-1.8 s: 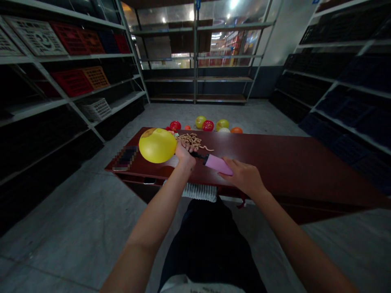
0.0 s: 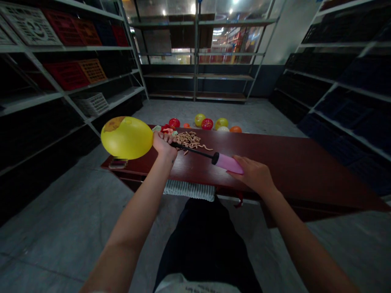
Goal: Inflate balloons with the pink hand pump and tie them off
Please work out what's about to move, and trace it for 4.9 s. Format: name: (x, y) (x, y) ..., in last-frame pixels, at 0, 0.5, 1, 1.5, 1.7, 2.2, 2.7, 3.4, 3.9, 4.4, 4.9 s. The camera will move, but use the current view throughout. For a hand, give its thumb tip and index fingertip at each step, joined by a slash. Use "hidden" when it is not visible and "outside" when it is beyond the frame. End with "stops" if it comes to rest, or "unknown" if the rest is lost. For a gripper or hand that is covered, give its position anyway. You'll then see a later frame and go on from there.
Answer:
yellow balloon with cartoon print: (127, 138) (148, 137) (146, 140) (130, 140) (145, 137) (146, 137) (130, 137) (151, 137) (130, 136) (140, 132) (135, 135)
pink hand pump: (222, 161) (217, 158) (222, 168) (222, 162) (216, 162) (216, 164) (221, 164) (213, 161) (221, 163) (208, 156) (218, 164)
left hand: (159, 129)/(161, 139) (179, 127)/(185, 141) (173, 133)/(173, 142) (162, 129)/(167, 140) (176, 130)/(181, 143) (176, 134)/(175, 142) (164, 128)/(164, 137) (181, 135)/(179, 142) (162, 130)/(162, 137) (174, 128)/(179, 139) (165, 133)/(165, 139)
right hand: (230, 170)/(233, 158) (219, 168)/(222, 156) (229, 178)/(232, 165) (225, 172)/(228, 161) (219, 171)/(221, 160) (223, 173)/(226, 160) (226, 173)/(228, 162) (219, 173)/(222, 160) (228, 171)/(229, 160) (212, 165)/(214, 152) (225, 174)/(225, 160)

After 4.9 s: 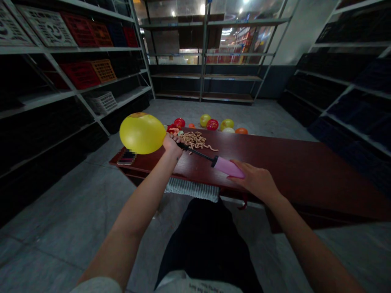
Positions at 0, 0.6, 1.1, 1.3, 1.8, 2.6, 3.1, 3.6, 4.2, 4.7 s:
yellow balloon with cartoon print: (143, 133) (143, 130) (145, 130) (138, 129) (148, 131) (141, 132) (148, 130) (150, 137) (144, 144) (152, 134)
pink hand pump: (223, 165) (216, 158) (218, 161) (226, 164) (224, 160) (226, 163) (225, 159) (217, 163) (227, 165) (214, 158)
left hand: (171, 132)/(172, 138) (174, 129)/(178, 138) (176, 129)/(179, 138) (171, 129)/(172, 136) (178, 129)/(180, 138) (172, 128)/(172, 135) (180, 126)/(185, 137) (181, 134)/(182, 144) (173, 135)/(175, 143) (184, 133)/(186, 142)
right hand: (230, 176)/(231, 161) (219, 167)/(222, 153) (223, 170)/(225, 155) (233, 173)/(233, 159) (229, 168)/(231, 158) (232, 172)/(234, 160) (228, 168)/(233, 156) (221, 173)/(225, 160) (232, 172)/(235, 164) (218, 167)/(223, 156)

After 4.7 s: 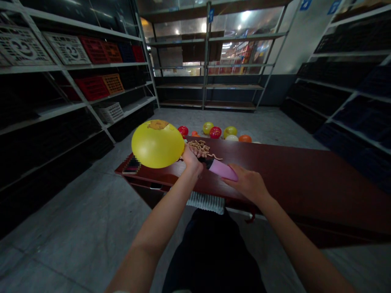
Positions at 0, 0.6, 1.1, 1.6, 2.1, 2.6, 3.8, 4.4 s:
yellow balloon with cartoon print: (158, 144) (148, 145) (157, 147) (150, 148) (144, 149) (154, 144) (160, 140) (133, 140)
pink hand pump: (219, 168) (236, 175) (220, 169) (224, 173) (234, 176) (226, 170) (231, 168) (229, 167)
left hand: (189, 143)/(191, 151) (178, 143)/(179, 149) (189, 143)/(192, 153) unknown
right hand: (224, 177)/(228, 166) (244, 183)/(246, 171) (224, 177)/(229, 166) (229, 183)/(234, 172) (242, 186)/(244, 175) (232, 180)/(235, 170) (236, 178)/(241, 169) (238, 175)/(241, 164)

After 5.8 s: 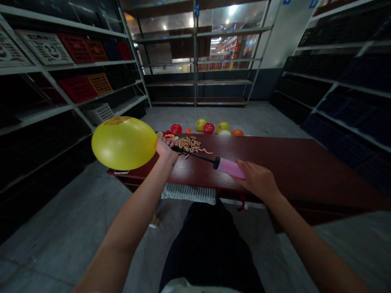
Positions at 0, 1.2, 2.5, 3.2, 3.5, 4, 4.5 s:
yellow balloon with cartoon print: (125, 143) (135, 141) (117, 141) (136, 140) (142, 136) (130, 142) (135, 135)
pink hand pump: (225, 166) (219, 166) (216, 160) (212, 157) (213, 159) (226, 165) (213, 159)
left hand: (162, 135)/(163, 143) (169, 140)/(170, 147) (161, 135)/(163, 144) (175, 133)/(181, 145) (180, 134)/(183, 144) (169, 137)/(168, 144) (175, 131)/(181, 143)
right hand: (234, 174)/(238, 164) (228, 174)/(230, 165) (223, 168)/(227, 157) (217, 167)/(221, 159) (218, 167)/(221, 158) (232, 174)/(233, 165) (217, 169)/(221, 161)

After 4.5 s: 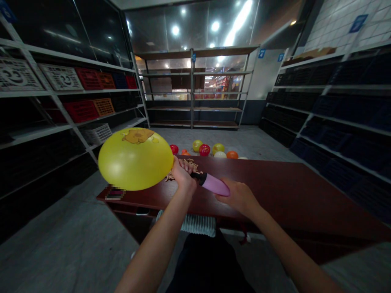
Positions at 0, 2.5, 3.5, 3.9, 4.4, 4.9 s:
yellow balloon with cartoon print: (136, 159) (119, 154) (126, 169) (136, 158) (133, 177) (115, 156)
pink hand pump: (212, 183) (218, 180) (224, 187) (214, 183) (220, 197) (220, 183)
left hand: (175, 154)/(180, 167) (168, 150)/(173, 160) (164, 160)/(166, 168) (178, 157)/(183, 169) (171, 171)/(172, 179) (163, 152)/(167, 162)
right hand: (216, 193)/(220, 185) (220, 191)/(222, 180) (229, 196)/(230, 185) (216, 193)/(219, 182) (227, 205)/(227, 193) (224, 191)/(225, 180)

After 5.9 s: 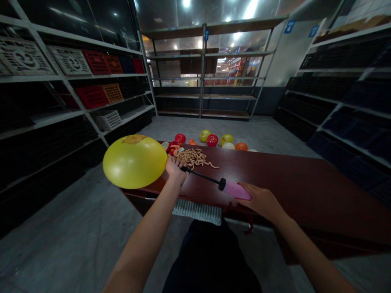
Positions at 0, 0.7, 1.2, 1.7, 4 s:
yellow balloon with cartoon print: (135, 161) (147, 152) (141, 160) (134, 141) (140, 151)
pink hand pump: (231, 188) (219, 178) (235, 191) (223, 159) (225, 173)
left hand: (172, 153)/(174, 162) (189, 147)/(192, 159) (177, 157)/(179, 166) (173, 135)/(178, 145) (173, 144)/(175, 151)
right hand: (238, 195)/(237, 184) (221, 188)/(224, 178) (240, 199)/(241, 187) (226, 168)/(230, 157) (229, 181)/(232, 174)

